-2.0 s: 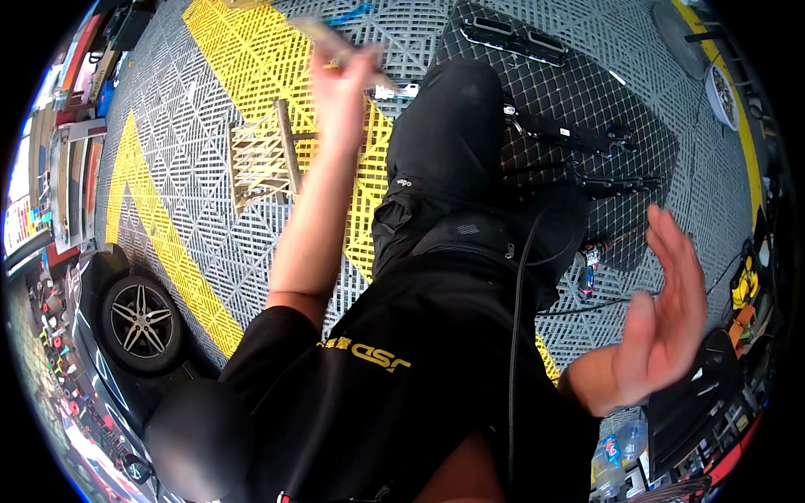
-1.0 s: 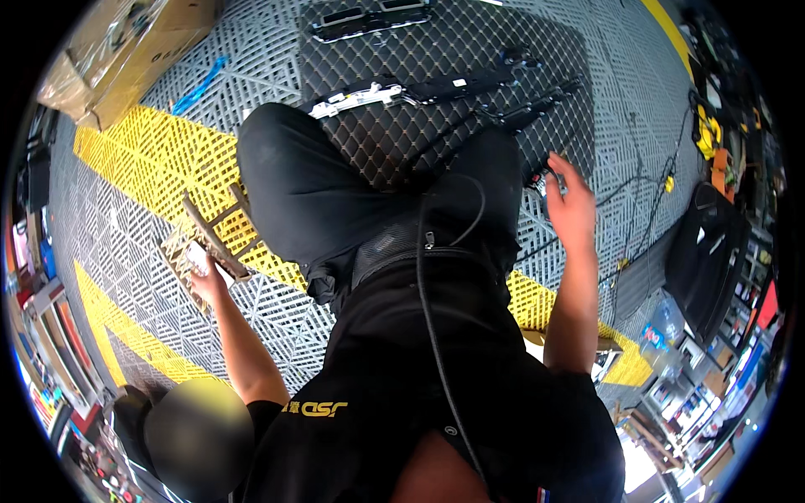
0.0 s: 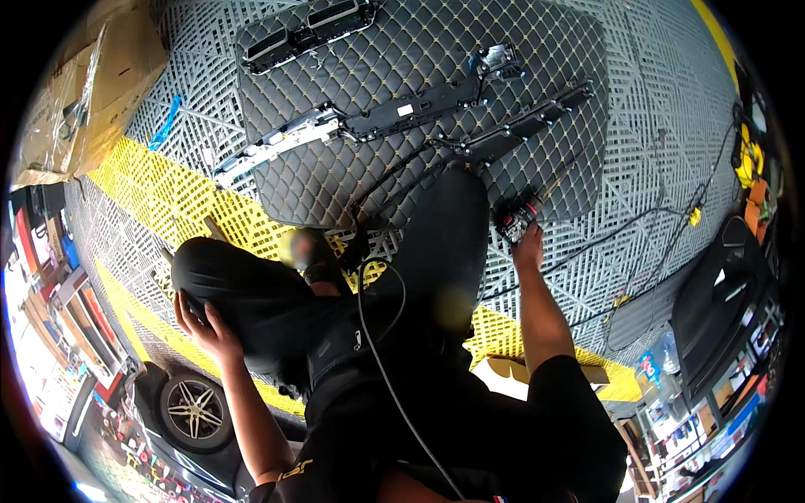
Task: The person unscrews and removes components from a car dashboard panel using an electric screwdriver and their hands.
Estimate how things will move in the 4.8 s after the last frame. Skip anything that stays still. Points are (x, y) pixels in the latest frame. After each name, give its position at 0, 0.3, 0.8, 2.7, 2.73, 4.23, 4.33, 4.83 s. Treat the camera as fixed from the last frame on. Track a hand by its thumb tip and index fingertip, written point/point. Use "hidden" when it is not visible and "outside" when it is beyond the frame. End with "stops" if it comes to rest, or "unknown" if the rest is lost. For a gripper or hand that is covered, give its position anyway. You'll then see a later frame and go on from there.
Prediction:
cordless electric screwdriver with long bit: (517, 220) (523, 221) (551, 283) (383, 351) (385, 348) (455, 344) (457, 336) (454, 321)
left hand: (205, 305)/(179, 291) (226, 303)/(200, 287) (289, 275)/(275, 244) (343, 137)/(355, 141) (347, 137)/(359, 142) (374, 86)/(378, 81) (355, 79)/(355, 73) (328, 63)/(319, 61)
right hand: (513, 246)/(534, 220) (519, 241)/(538, 220) (528, 288)/(535, 279) (354, 360)/(366, 342) (356, 360)/(369, 341) (422, 348)/(431, 330) (425, 346)/(433, 329) (419, 334)/(430, 319)

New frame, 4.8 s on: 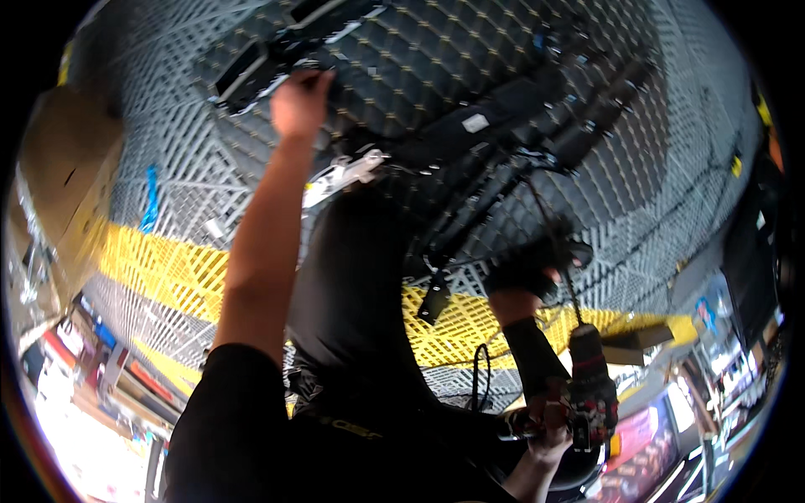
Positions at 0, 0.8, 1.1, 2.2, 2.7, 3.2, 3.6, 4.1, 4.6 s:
cordless electric screwdriver with long bit: (590, 396) (556, 419) (550, 404) (576, 391) (571, 393) (577, 407) (623, 394) (638, 366) (639, 352)
left hand: (331, 76)/(317, 77) (416, 166)/(434, 167) (419, 170)/(439, 178) (463, 168)/(480, 174) (467, 170)/(484, 176) (493, 162)/(515, 167) (558, 85)/(522, 65) (569, 120)/(552, 100) (560, 110)/(550, 94)
right hand: (551, 409)/(553, 384) (529, 424)/(524, 393) (528, 422)/(520, 395) (539, 412)/(540, 380) (532, 407)/(537, 377) (541, 421)/(538, 389) (589, 409)/(582, 377) (604, 382)/(607, 353) (603, 362)/(610, 339)

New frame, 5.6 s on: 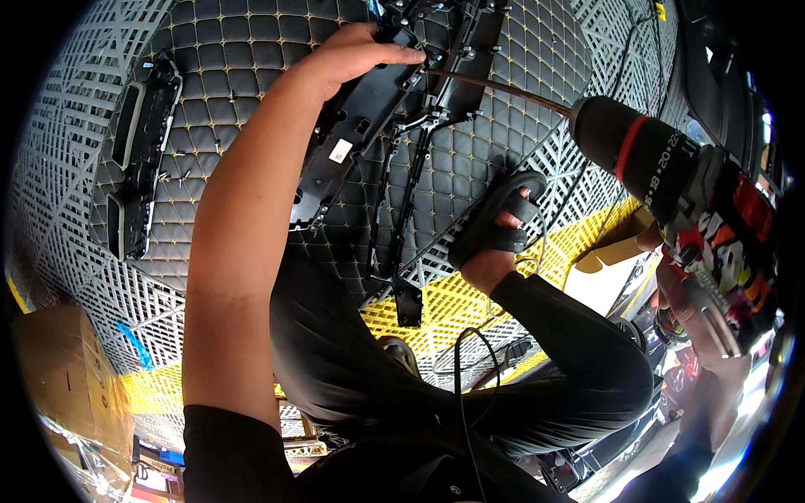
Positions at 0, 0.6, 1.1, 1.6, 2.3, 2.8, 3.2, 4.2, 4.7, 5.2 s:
cordless electric screwdriver with long bit: (698, 220) (672, 247) (693, 275) (661, 324) (656, 311) (666, 309) (669, 324) (671, 310) (659, 329) (647, 255)
long black dashboard panel with white bracket: (333, 163) (333, 164) (324, 159) (314, 167) stops
left hand: (421, 61)/(409, 52) (419, 61)/(407, 52) (414, 57)/(398, 40) (387, 19)/(402, 34) (365, 16)/(368, 14) (360, 20)/(363, 14) (187, 185)/(182, 168) (207, 251)/(195, 241) (214, 221)/(206, 207) (141, 198)/(107, 189)
right hand: (617, 340)/(623, 297) (623, 359)/(634, 314) (656, 367)/(670, 325) (627, 352)/(641, 316) (626, 337)/(627, 311) (628, 344)/(629, 312) (633, 359)/(625, 325) (605, 375)/(602, 331) (594, 379)/(597, 335) (611, 286)/(639, 256)

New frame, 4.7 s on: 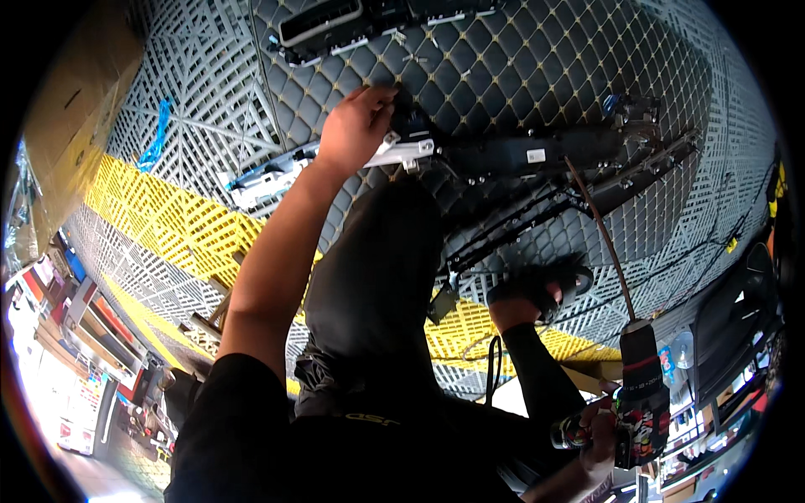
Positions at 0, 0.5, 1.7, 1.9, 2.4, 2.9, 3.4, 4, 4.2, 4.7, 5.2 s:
cordless electric screwdriver with long bit: (640, 405) (629, 375) (605, 246) stops
long black dashboard panel with white bracket: (503, 157) (503, 157) (503, 157) (503, 157) (503, 157) (503, 157) (504, 149) (492, 153) (491, 148) (499, 167) (594, 270)
black dual air vent assembly: (377, 18) (384, 8) (544, 74) (552, 88) (556, 101) (548, 101) (547, 103) (540, 103) (535, 96) (482, 41) (315, 88)
left hand: (392, 110)/(395, 94) (357, 26)/outside (518, 108)/(485, 56) (523, 117)/(499, 66) (524, 125)/(509, 77) (517, 124)/(505, 74) (510, 127)/(512, 76) (492, 133)/(494, 84) (483, 122)/(493, 68) (421, 114)/(421, 48) (257, 351)/(196, 165)
right hand: (605, 412)/(610, 390) (603, 380)/(632, 370) (590, 243)/(620, 233) (567, 199)/(592, 193) (563, 181)/(589, 181) (534, 170)/(564, 166) (529, 169)/(562, 166) (524, 151)/(531, 158) (526, 146)/(534, 149) (530, 171)/(548, 160) (647, 287)/(654, 249)

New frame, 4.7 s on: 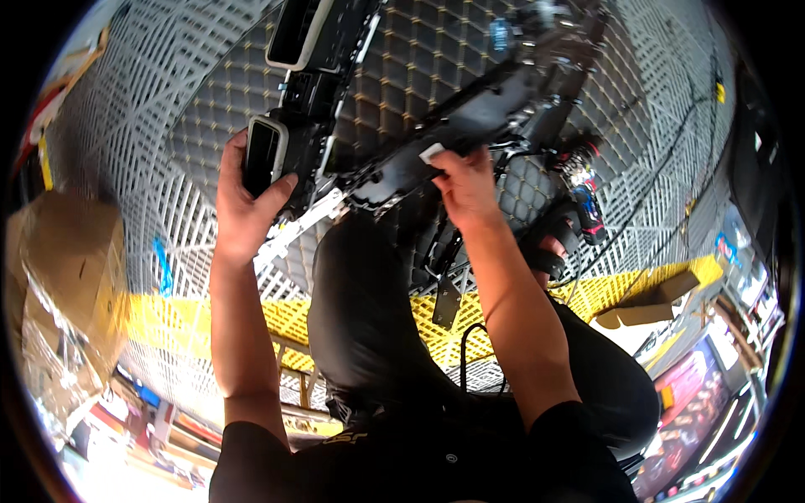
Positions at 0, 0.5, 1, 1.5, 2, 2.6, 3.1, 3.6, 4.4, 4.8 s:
long black dashboard panel with white bracket: (410, 169) (496, 233) outside outside outside outside outside outside outside (528, 499)
black dual air vent assembly: (308, 88) (156, 266) hidden hidden hidden hidden outside outside outside outside
left hand: (290, 181)/(264, 132) (207, 385)/(150, 300) unknown
right hand: (433, 157)/(451, 134) (581, 206)/(570, 156) unknown

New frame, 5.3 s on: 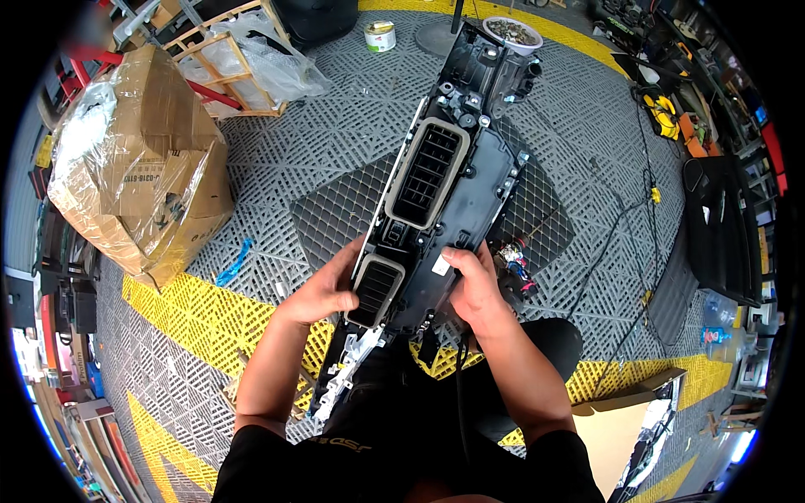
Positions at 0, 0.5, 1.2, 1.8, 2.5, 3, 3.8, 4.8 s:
long black dashboard panel with white bracket: (426, 283) (409, 296) (430, 285) (511, 322) (511, 348) (509, 371) (513, 354) (424, 273)
black dual air vent assembly: (405, 224) (379, 247) (402, 235) (505, 254) (526, 266) (530, 289) (506, 290) (419, 228)
left hand: (354, 300)/(374, 238) (421, 141)/(422, 104) (432, 129)/(445, 115) (407, 333)/(413, 307) (422, 322)/(432, 302) (421, 331)/(435, 318) (401, 337)/(408, 339) (359, 289)/(366, 285)
right hand: (444, 249)/(448, 226) (427, 264)/(426, 234) (455, 240)/(442, 227) (561, 264)/(535, 244) (572, 287)/(551, 271) (580, 309)/(550, 293) (556, 302)/(536, 285) (451, 236)/(442, 235)

